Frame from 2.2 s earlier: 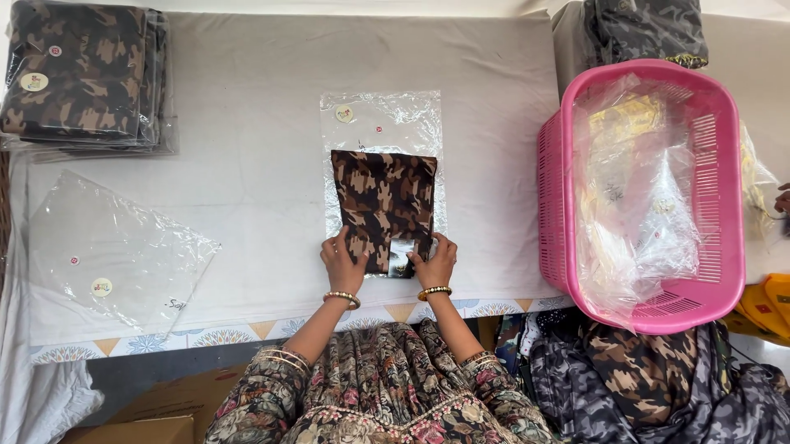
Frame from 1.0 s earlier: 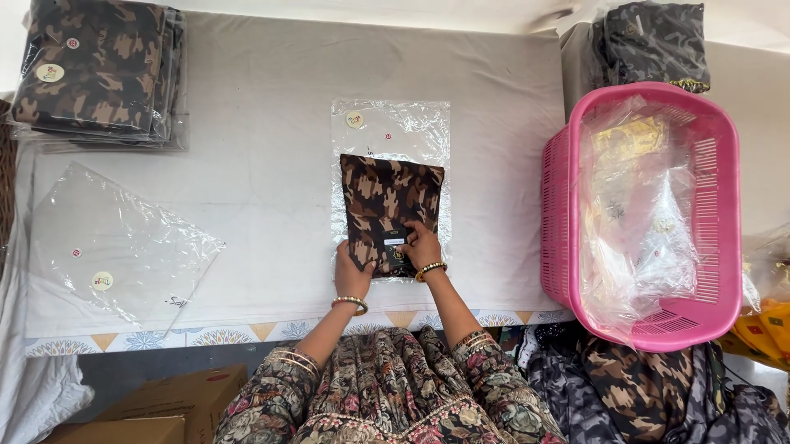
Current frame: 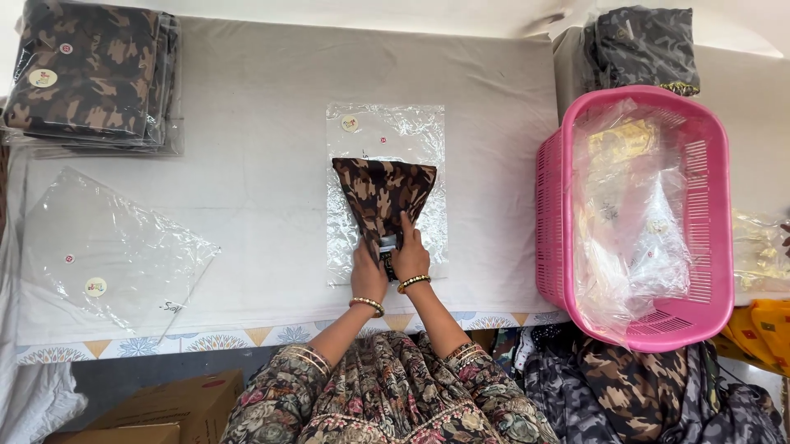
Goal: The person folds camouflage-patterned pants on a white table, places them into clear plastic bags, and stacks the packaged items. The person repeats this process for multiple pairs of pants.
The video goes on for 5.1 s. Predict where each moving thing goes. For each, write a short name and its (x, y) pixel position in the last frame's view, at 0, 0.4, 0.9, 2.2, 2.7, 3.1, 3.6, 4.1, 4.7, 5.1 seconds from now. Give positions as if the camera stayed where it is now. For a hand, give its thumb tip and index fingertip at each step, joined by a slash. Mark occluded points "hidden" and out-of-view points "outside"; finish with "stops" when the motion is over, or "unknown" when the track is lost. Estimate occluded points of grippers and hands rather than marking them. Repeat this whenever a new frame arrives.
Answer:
folded brown camouflage pants: (384, 207) (379, 199) (413, 194) (419, 294) (397, 293) (430, 248) (425, 250) (430, 218) (395, 245) (396, 232)
clear plastic bag with stickers: (386, 192) (386, 192) (380, 190) (375, 178) (366, 155) (345, 167) (328, 185) (298, 212) (292, 188) (319, 179)
left hand: (381, 261)/(361, 236) (399, 297)/(391, 258) (360, 261)/(369, 248) (370, 257)/(378, 246) (393, 227)/(393, 227) (386, 234)/(402, 226) (387, 235)/(402, 222) (357, 232)/(363, 222) (361, 225)/(372, 214) (378, 251)/(394, 241)
right hand: (392, 253)/(407, 212) (378, 248)/(393, 217) (431, 235)/(428, 216) (467, 342)/(444, 324) (456, 327)/(427, 316) (459, 282)/(450, 259) (436, 276)/(439, 262) (458, 261)/(451, 236) (442, 275)/(421, 268) (432, 263)/(420, 244)

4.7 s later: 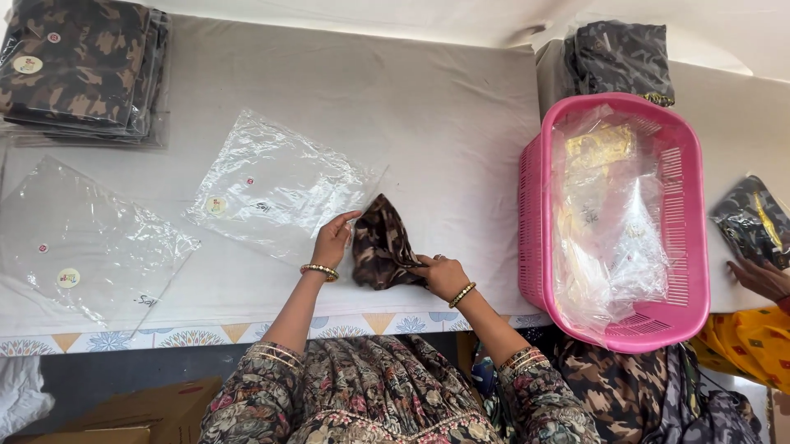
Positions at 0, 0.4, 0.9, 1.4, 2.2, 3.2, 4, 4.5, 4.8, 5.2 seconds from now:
folded brown camouflage pants: (385, 248) (386, 235) (356, 215) (350, 218) (339, 222) (346, 218) (338, 187) (336, 196) (335, 196) (344, 201)
clear plastic bag with stickers: (284, 189) (311, 180) (337, 202) (355, 214) (355, 222) (360, 218) (353, 217) (348, 219) (342, 213) (350, 213)
left hand: (351, 227)/(363, 217) (367, 253)/(384, 243) (413, 271)/(433, 264) (422, 304)/(442, 280) (383, 304)/(393, 274) (382, 293)/(386, 304) (377, 302)/(379, 315) (320, 273)/(310, 291) (337, 241)/(330, 245) (353, 270)/(344, 255)
right hand: (431, 278)/(410, 271) (421, 266)/(409, 247) (385, 256)/(387, 248) (385, 246)/(386, 222) (355, 245)/(343, 215) (388, 280)/(370, 261) (372, 236)/(348, 225) (369, 256)/(338, 229) (346, 231)/(340, 196) (336, 196)/(344, 164)

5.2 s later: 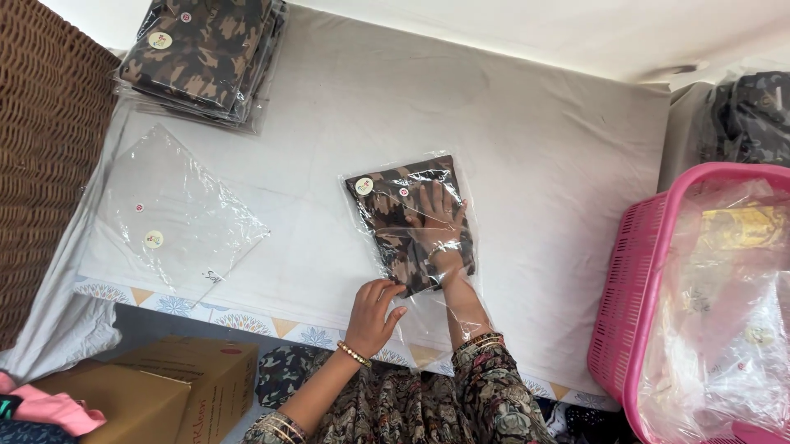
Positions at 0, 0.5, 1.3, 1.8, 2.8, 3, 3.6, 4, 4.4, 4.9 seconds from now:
folded brown camouflage pants: (413, 222) (411, 219) (408, 225) (410, 224) (407, 250) (405, 245) (409, 254) stops
clear plastic bag with stickers: (417, 244) (418, 243) (413, 248) (413, 242) (407, 253) (405, 247) (409, 256) stops
left hand: (406, 305)/(400, 285) (412, 300)/(421, 272) (379, 288)/(377, 291) (372, 281)/(376, 284) (364, 296)/(357, 297) (371, 281)/(363, 278) (405, 263)/(410, 238) (418, 250)/(425, 221) (433, 251)/(443, 222) (435, 247)/(444, 221)
right hand: (406, 216)/(423, 184) (431, 299)/(434, 271) (474, 270)/(489, 263) (482, 265)/(482, 273) (467, 296)/(471, 290) (449, 280)/(455, 271) (410, 293)/(432, 262) (400, 304)/(409, 272) (401, 299)/(420, 265) (401, 294)/(418, 262)

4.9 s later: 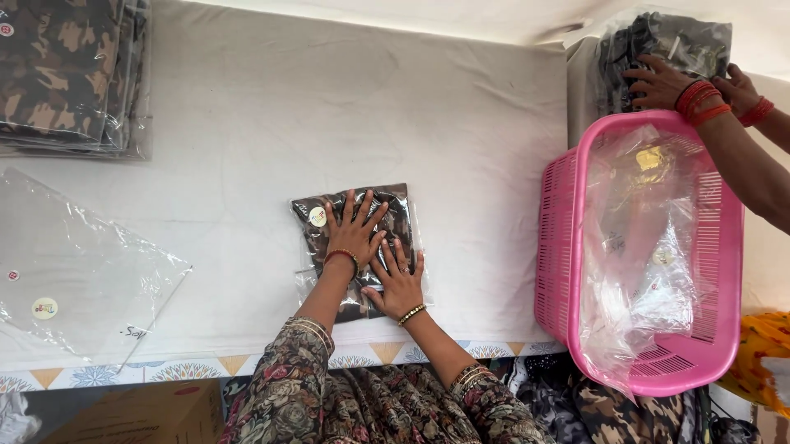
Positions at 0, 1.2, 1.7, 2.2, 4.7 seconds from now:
folded brown camouflage pants: (355, 250) (365, 240) (363, 235) (221, 153) (21, 49)
clear plastic bag with stickers: (357, 252) (365, 242) (363, 238) (221, 155) (14, 55)
left hand: (383, 232)/(386, 205) (328, 293)/(312, 292) (338, 272)/(313, 260) (159, 163)/(147, 150) unknown
right hand: (360, 288)/(370, 251) (428, 279)/(429, 284) (406, 271)/(407, 269) (287, 158)/(285, 148) (340, 291)/(330, 255)

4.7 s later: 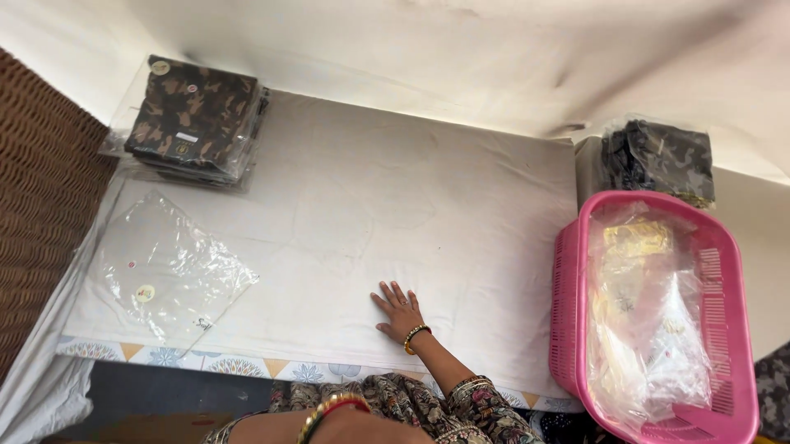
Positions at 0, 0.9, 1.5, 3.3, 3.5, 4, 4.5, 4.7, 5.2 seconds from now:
green camouflage pants: hidden hidden hidden hidden (186, 300) (393, 225) (395, 245) (426, 300) (423, 296)
right hand: (376, 330)/(371, 296) (385, 326)/(385, 298) (382, 322)/(384, 297) (391, 320)/(389, 308) (401, 328)/(400, 314) (430, 331)/(436, 307) (456, 292)/(459, 286) (527, 286)/(525, 276) (512, 291)/(510, 284)

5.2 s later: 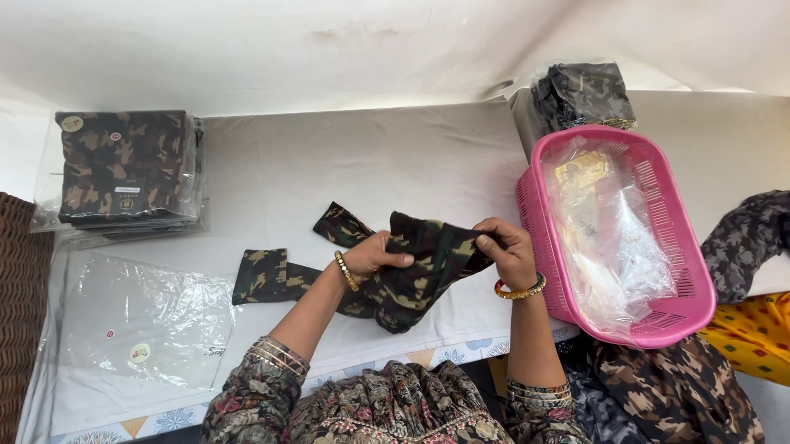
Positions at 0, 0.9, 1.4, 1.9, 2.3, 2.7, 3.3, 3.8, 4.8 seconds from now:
green camouflage pants: (401, 271) (364, 289) (370, 227) (385, 249) (381, 258) (375, 269) (346, 280) (361, 278) (368, 274)
left hand: (410, 257)/(411, 245) (380, 320)/(354, 299) (270, 249)/(277, 244) (275, 298)/(266, 287) (285, 297)/(274, 278) (281, 292)/(268, 288) (242, 311)/(225, 296) (304, 351)/(306, 340) (267, 230)/(265, 227)
right hand: (478, 239)/(474, 234) (373, 259)/(365, 256) (488, 223)/(496, 191) (457, 299)/(456, 279) (444, 305)/(441, 297) (443, 297)/(439, 290) (458, 261)/(466, 255) (508, 267)/(520, 262) (503, 228)/(498, 220)

